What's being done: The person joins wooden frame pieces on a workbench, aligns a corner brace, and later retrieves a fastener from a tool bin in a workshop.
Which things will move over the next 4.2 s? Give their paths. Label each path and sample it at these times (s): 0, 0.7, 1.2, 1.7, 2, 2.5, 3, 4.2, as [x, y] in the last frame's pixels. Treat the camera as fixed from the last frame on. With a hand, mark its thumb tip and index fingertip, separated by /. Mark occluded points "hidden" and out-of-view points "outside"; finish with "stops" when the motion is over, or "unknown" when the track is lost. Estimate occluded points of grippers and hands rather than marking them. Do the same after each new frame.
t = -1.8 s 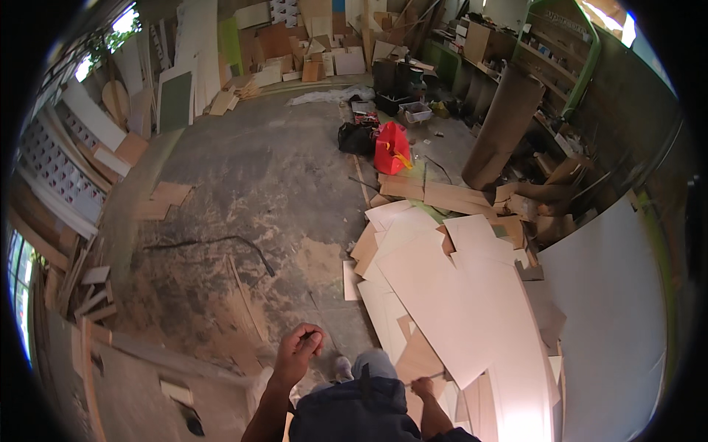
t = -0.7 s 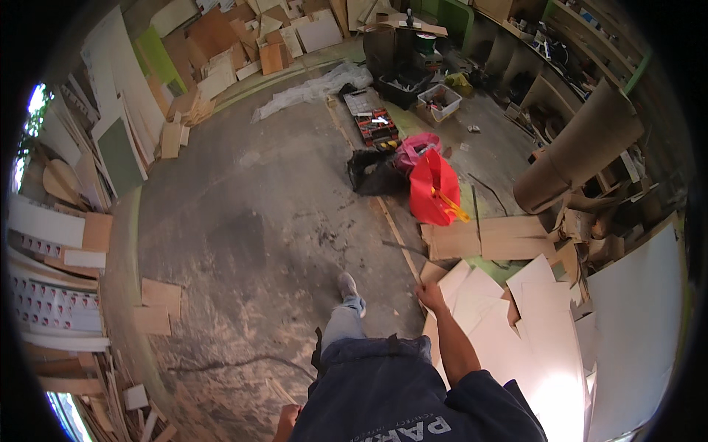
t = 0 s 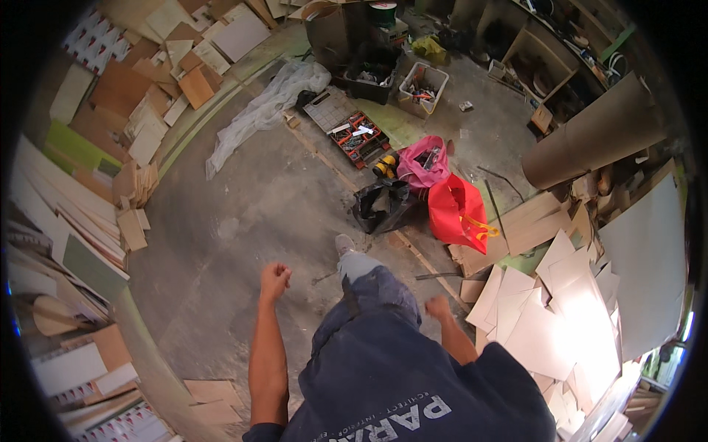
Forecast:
orange segmented hose: hidden hidden [420, 105] [420, 105] [420, 105] [420, 105] [414, 104] [421, 73]
left hand: [288, 271]/[287, 272] [245, 230]/[245, 233] [283, 73]/[281, 77] [309, 102]/[308, 107] [327, 97]/[324, 100] [405, 107]/[403, 106] [420, 118]/[418, 119] [413, 69]/[412, 75]
right hand: [426, 304]/[427, 310] [367, 188]/[370, 193] [389, 146]/[384, 154] [388, 118]/[400, 125] [389, 122]/[407, 125] [395, 113]/[412, 121] stops

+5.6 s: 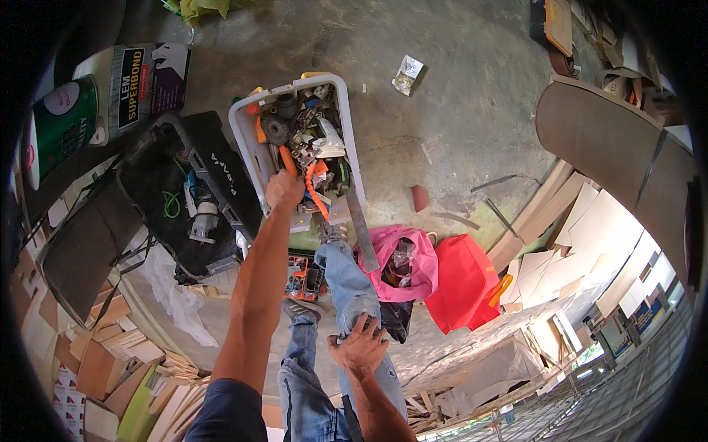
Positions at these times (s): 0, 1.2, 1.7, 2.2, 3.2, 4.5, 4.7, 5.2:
orange segmented hose: [313, 191] [313, 191] [313, 191] [316, 182] [320, 166] [307, 109] [299, 108] [299, 108]
orange-handled tool: [288, 161] [340, 172] [336, 176] [336, 177] [336, 177] [338, 159] [328, 158] [294, 138]
left hand: [300, 177]/[289, 181] [342, 199]/[334, 195] [331, 195]/[321, 197] [337, 163]/[339, 137] [330, 186]/[318, 178] [352, 181]/[330, 164] [339, 180]/[323, 173] [283, 143]/[272, 141]

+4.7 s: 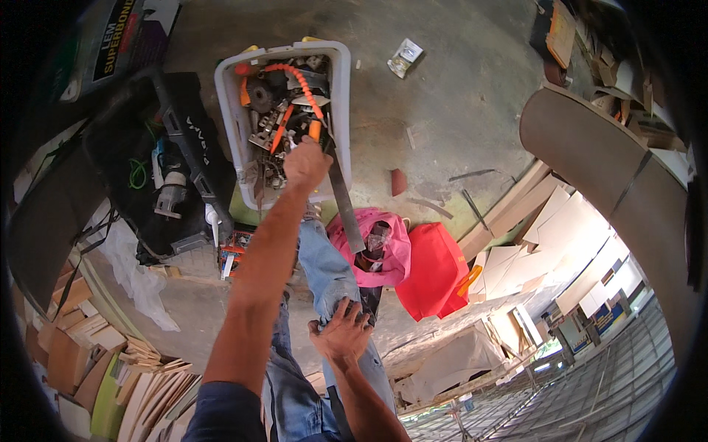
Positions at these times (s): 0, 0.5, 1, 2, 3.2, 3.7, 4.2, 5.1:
orange-handled tool: [314, 131] [283, 105] stops
long steel ruler: [344, 204] [344, 204] [333, 186] [273, 127] [287, 147] stops
left hand: [323, 156]/[307, 147] [271, 109]/[259, 107] [355, 208]/[337, 211] [263, 150]/[253, 134] [279, 242]/[284, 237] [176, 158]/[176, 157] [198, 119]/[203, 121] [181, 129]/[182, 133]
right hand: [316, 325]/[351, 299] [313, 325]/[348, 301] [315, 325]/[348, 301] [315, 325]/[349, 304] [334, 318]/[368, 291] [348, 314]/[373, 290] [355, 299]/[382, 271] [352, 299]/[379, 274]

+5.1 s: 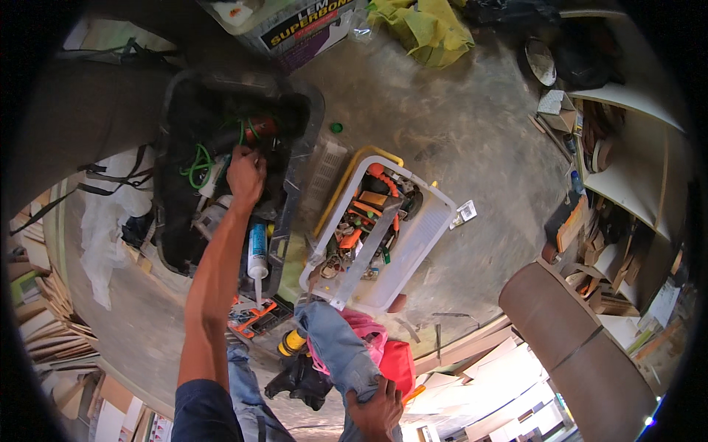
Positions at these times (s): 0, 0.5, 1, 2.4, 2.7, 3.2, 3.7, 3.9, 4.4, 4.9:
left hand: [262, 158]/[259, 161] [211, 392]/[220, 390] unknown
right hand: [353, 393]/[381, 380] [328, 387]/[351, 377] unknown

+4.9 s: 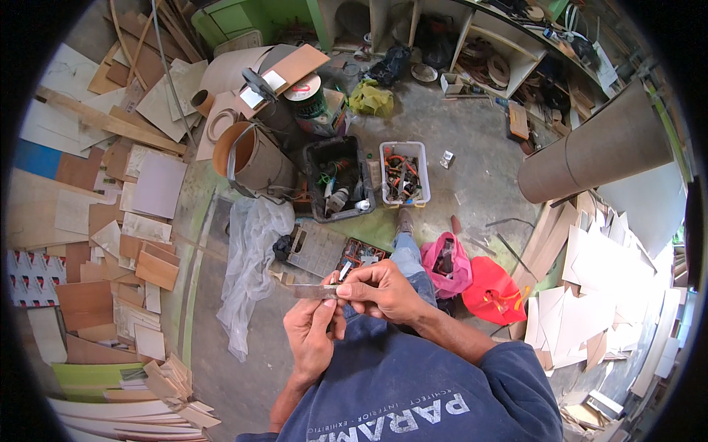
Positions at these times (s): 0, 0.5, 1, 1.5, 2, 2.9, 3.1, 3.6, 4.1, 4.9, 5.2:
flat metal file: [325, 292] [325, 296] [330, 293] [361, 251] [326, 293] [321, 297] [322, 297] [328, 296] [338, 284] [322, 301] [322, 302]
left hand: [329, 300]/[336, 280] [336, 303]/[345, 295] [340, 301]/[349, 306] [331, 296]/[334, 276] [329, 304]/[343, 296] [336, 304]/[340, 289] [336, 301]/[345, 310] [338, 306]/[343, 293] [329, 301]/[333, 281] [333, 309]/[338, 288] [334, 306]/[340, 295]
right hand: [343, 286]/[346, 302] [344, 290]/[341, 300] [351, 289]/[344, 296] [382, 256]/[374, 268] [346, 288]/[346, 302] [343, 289]/[343, 302] [346, 291]/[342, 301] [351, 291]/[342, 296] [359, 280]/[354, 294] [344, 294]/[341, 306] [345, 296]/[333, 297]

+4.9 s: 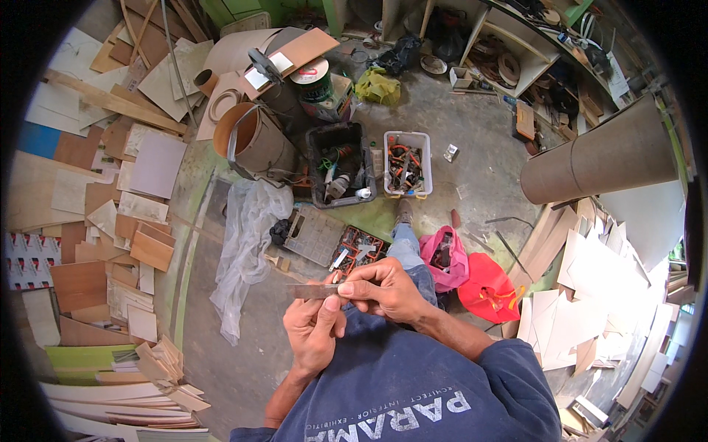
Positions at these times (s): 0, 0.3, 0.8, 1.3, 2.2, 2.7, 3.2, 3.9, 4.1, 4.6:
flat metal file: [322, 292] [321, 292] [321, 289] [332, 280] [317, 287] [314, 288] [323, 276] [312, 287] [314, 284] [327, 279]
small dark screwdriver: hidden hidden hidden [334, 289] [324, 308] [321, 299] [319, 290] hidden hidden hidden
left hand: [332, 300]/[339, 278] [334, 298]/[340, 285] [332, 296]/[345, 304] [329, 292]/[337, 295] [323, 298]/[327, 275] [322, 297]/[329, 277] [320, 293]/[325, 280] [322, 299]/[327, 277] stops
right hand: [345, 286]/[341, 297] [346, 287]/[333, 288] [346, 286]/[337, 290] [358, 274]/[351, 285] [338, 284]/[338, 299] [337, 283]/[334, 295] [347, 271]/[344, 285] [335, 281]/[331, 292] [337, 278]/[334, 291] [353, 271]/[349, 285]

